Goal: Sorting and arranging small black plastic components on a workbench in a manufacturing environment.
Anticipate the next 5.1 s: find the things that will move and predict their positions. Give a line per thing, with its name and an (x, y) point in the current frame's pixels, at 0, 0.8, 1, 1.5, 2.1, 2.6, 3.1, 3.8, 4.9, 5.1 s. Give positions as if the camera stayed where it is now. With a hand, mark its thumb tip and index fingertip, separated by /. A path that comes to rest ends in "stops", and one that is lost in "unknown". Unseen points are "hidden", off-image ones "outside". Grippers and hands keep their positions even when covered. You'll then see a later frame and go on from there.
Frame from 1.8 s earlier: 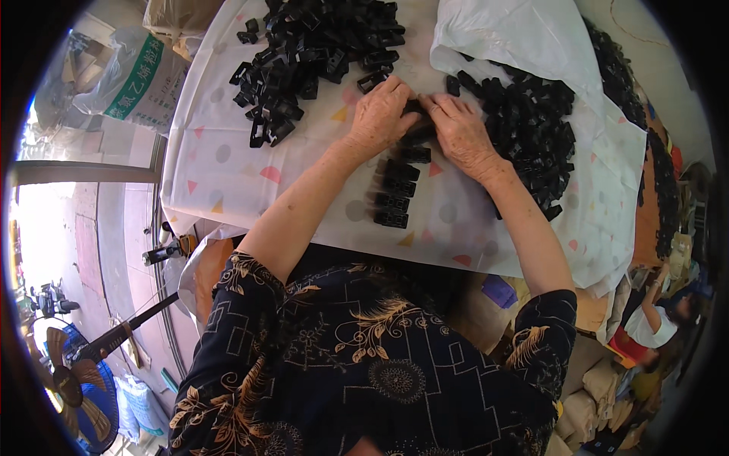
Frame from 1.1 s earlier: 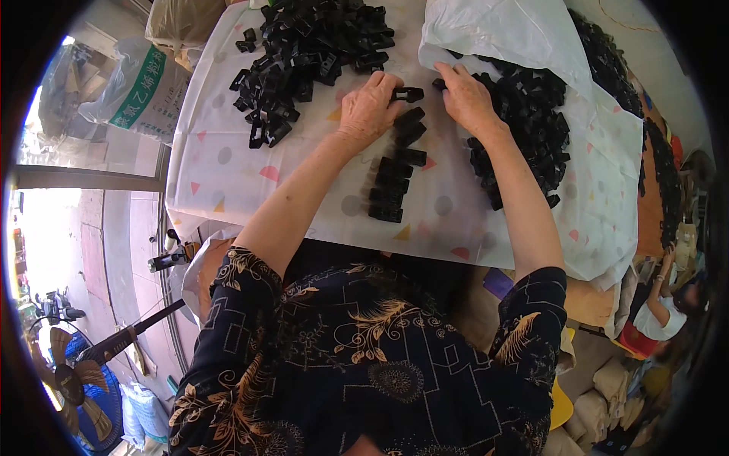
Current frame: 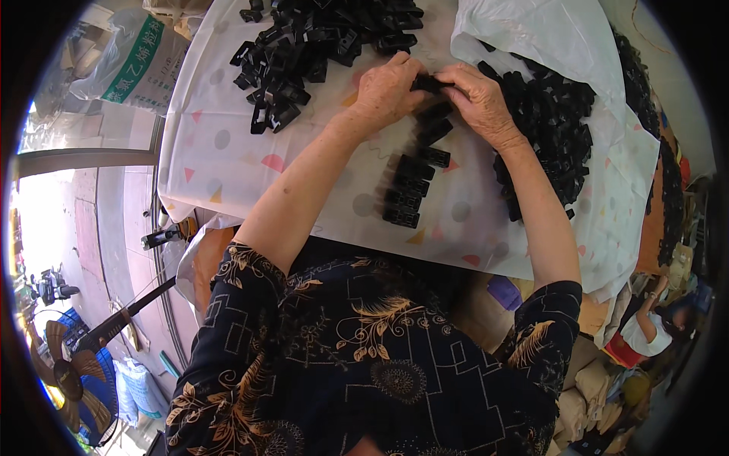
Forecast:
black plastic buckle frame: (434, 112) (436, 125) (434, 136) (445, 134) (463, 140) (354, 188) hidden hidden hidden hidden
black plastic buckle frame: (426, 83) (430, 100) (432, 105) (460, 108) (486, 131) (378, 173) hidden hidden hidden hidden
bunch of black plastic buckles: (407, 192) (416, 189) (414, 168) (416, 169) (406, 108) (280, 195) hidden hidden hidden hidden
black plastic buckle frame: hidden hidden hidden hidden hidden hidden hidden hidden (348, 147) (384, 170)
left hand: (420, 97)/(418, 76) (427, 202)/(419, 148) (430, 201)/(430, 162) (417, 181)/(426, 165) (412, 145)/(427, 121) (298, 179)/(319, 134) (235, 241)/(228, 228) (281, 27)/(275, 23) (357, 149)/(349, 136) (391, 180)/(387, 160)
right hand: (448, 90)/(438, 77) (448, 154)/(409, 105) (445, 157)/(414, 119) (437, 137)/(439, 111) (479, 143)/(479, 110) (390, 180)/(370, 144) (262, 246)/(255, 225) (484, 200)/(497, 187) (488, 185)/(487, 178) (493, 188)/(500, 178)

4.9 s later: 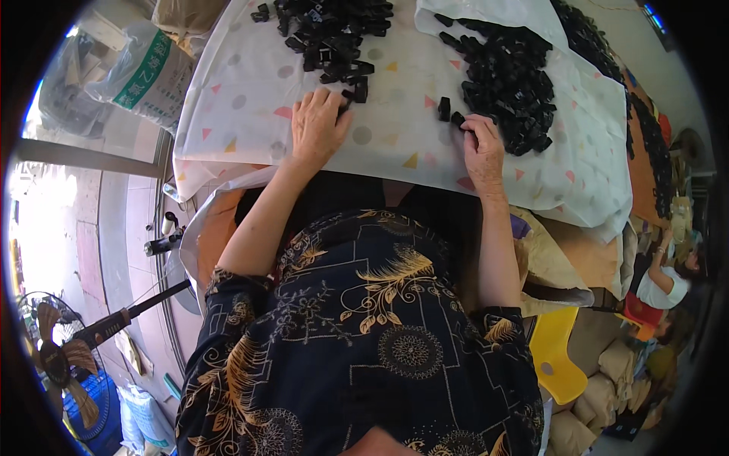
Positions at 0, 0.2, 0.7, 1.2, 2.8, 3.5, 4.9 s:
black plastic buckle frame: (343, 105) (377, 117) (393, 119) (389, 123) (402, 129) stops
black plastic buckle insert: (459, 120) (469, 123) (463, 120) (432, 116) hidden hidden hidden
black plastic buckle frame: (361, 89) (361, 89) (361, 89) (361, 89) (361, 89) (388, 94) (412, 110)
left hand: (351, 113)/(343, 102) (383, 133)/(376, 115) (377, 120)/(390, 107) (385, 132)/(387, 115) (370, 131)/(373, 115) (389, 107)/(383, 90) (391, 105)/(397, 89)
right hand: (469, 132)/(466, 124) (474, 136)/(478, 123) (468, 127)/(469, 114) (435, 127)/(431, 113) (430, 135)/(420, 108) (450, 117)/(445, 100) (450, 129)/(441, 103)

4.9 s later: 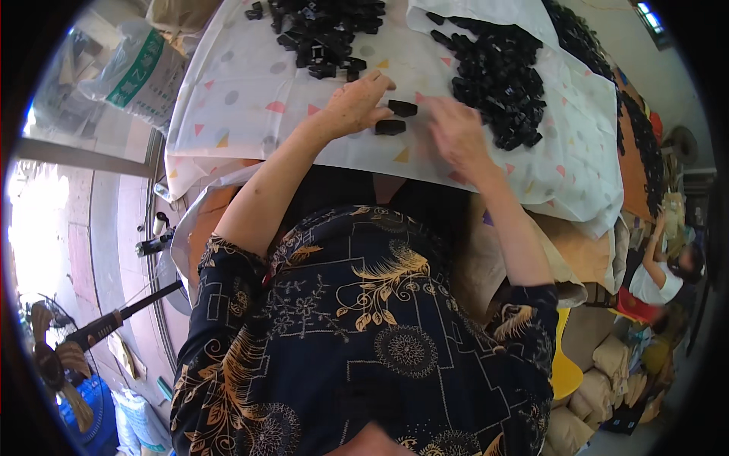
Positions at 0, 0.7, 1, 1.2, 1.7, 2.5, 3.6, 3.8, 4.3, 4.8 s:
black plastic buckle frame: hidden (354, 88) (354, 94) (376, 80) (408, 104) (395, 105) (414, 113) stops
black plastic buckle insert: hidden (484, 117) (481, 123) (484, 127) (460, 124) hidden hidden hidden hidden hidden
black plastic buckle frame: hidden (366, 54) (366, 54) (366, 54) (366, 54) (366, 54) (408, 83) (404, 86) (407, 83) (412, 85)
left hand: (382, 101)/(388, 85) (339, 82)/(356, 74) (336, 92)/(347, 82) (362, 89)/(368, 74) (392, 122)/(402, 101) (387, 129)/(390, 108) (390, 117)/(395, 97) (387, 116)/(391, 96) (404, 118)/(403, 100) (400, 113)/(394, 88)
right hand: (442, 125)/(433, 99) (489, 129)/(487, 117) (488, 130)/(486, 119) (488, 137)/(490, 125) (460, 134)/(462, 121) (416, 133)/(404, 114) (460, 127)/(451, 108) (462, 125)/(448, 109) (429, 115)/(419, 96) (429, 118)/(413, 95)

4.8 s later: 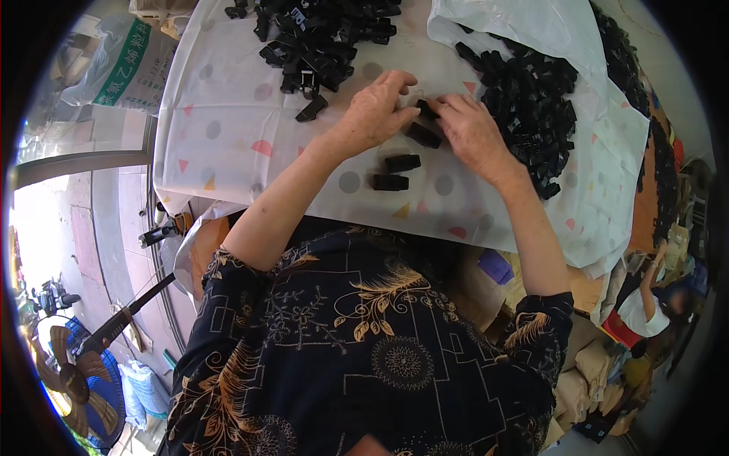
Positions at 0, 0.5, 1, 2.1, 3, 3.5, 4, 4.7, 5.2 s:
black plastic buckle frame: (391, 182) (335, 192) hidden hidden hidden hidden hidden hidden hidden
black plastic buckle frame: (424, 136) (374, 159) hidden hidden hidden hidden hidden hidden hidden
black plastic buckle frame: (311, 109) (311, 109) (311, 109) (360, 128) (362, 155) (386, 170) stops
black plastic buckle frame: hidden hidden hidden hidden hidden hidden (408, 118) (403, 130) (395, 137)
black plastic buckle insert: hidden hidden hidden hidden hidden hidden (461, 128) (452, 150) (411, 131)
left hand: (412, 119)/(409, 90) (362, 209)/(369, 188) (240, 222)/(237, 209) (357, 134)/(360, 112) (367, 165)/(373, 143) (316, 82)/(327, 55) (379, 87)/(399, 84) (387, 125)/(393, 113) (383, 139)/(389, 118)
right hand: (443, 127)/(429, 100) (388, 164)/(368, 143) (289, 222)/(272, 206) (429, 145)/(428, 130) (396, 163)/(384, 147) (441, 152)/(442, 128) (470, 138)/(469, 125) (467, 154)/(459, 134) (420, 139)/(416, 123)

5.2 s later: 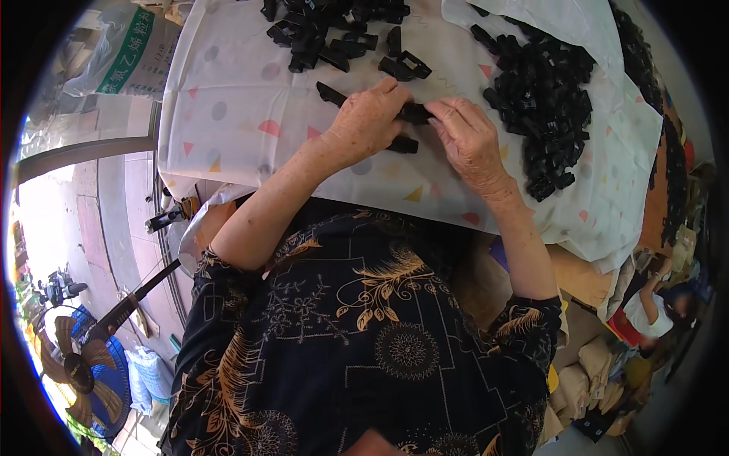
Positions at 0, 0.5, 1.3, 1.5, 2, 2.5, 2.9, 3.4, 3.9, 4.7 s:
black plastic buckle frame: (412, 113) (407, 111) (409, 154) stops
black plastic buckle frame: (330, 93) (330, 93) (348, 104) (385, 94) (456, 102) (457, 103) (448, 103) (451, 140) stops
black plastic buckle frame: (394, 70) (394, 70) (394, 70) (394, 70) (394, 70) (394, 70) (394, 70) (397, 70) (428, 93) (418, 91)
black plastic buckle insert: hidden hidden hidden hidden hidden hidden hidden (509, 114) (473, 110) hidden
left hand: (398, 123)/(404, 101) (396, 125)/(402, 102) (337, 107)/(338, 99) (372, 99)/(369, 92) (452, 109)/(455, 89) (441, 114)/(449, 93) (433, 110)/(441, 91) (384, 71)/(387, 55) (414, 101)/(417, 82) (413, 104)/(418, 83)
right hand: (436, 123)/(432, 105) (433, 130)/(421, 112) (491, 109)/(497, 100) (487, 114)/(489, 104) (495, 109)/(499, 95) (468, 117)/(465, 97) (458, 125)/(451, 100) (521, 123)/(525, 107) (477, 118)/(478, 102) (442, 111)/(429, 88)

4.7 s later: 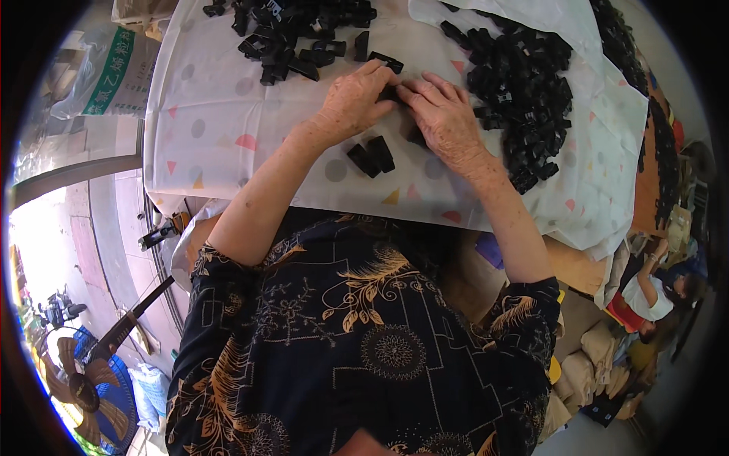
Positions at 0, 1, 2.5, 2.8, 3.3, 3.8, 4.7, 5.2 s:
black plastic buckle frame: (390, 93) (403, 125) stops
black plastic buckle frame: (386, 63) (410, 88) (420, 99) (420, 99) (420, 99) (420, 99) (420, 99) (408, 114)
black plastic buckle frame: (361, 46) (361, 46) (365, 37) (409, 66) (416, 78) (412, 74) (407, 76) (414, 96)
black plastic buckle insert: hidden hidden (477, 98) (469, 103) (452, 104) (438, 78) hidden hidden
left hand: (389, 106)/(393, 85) (402, 95)/(406, 74) (365, 45)/(355, 31) (386, 61)/(394, 51) (404, 80)/(400, 61) (408, 87)/(408, 67) (406, 87)/(407, 68) (403, 100)/(402, 80)
right hand: (419, 110)/(404, 89) (470, 115)/(472, 105) (487, 107)/(488, 91) (474, 115)/(479, 100) (466, 116)/(453, 93) (429, 85)/(431, 70) (435, 87)/(422, 71) (448, 98)/(431, 78)

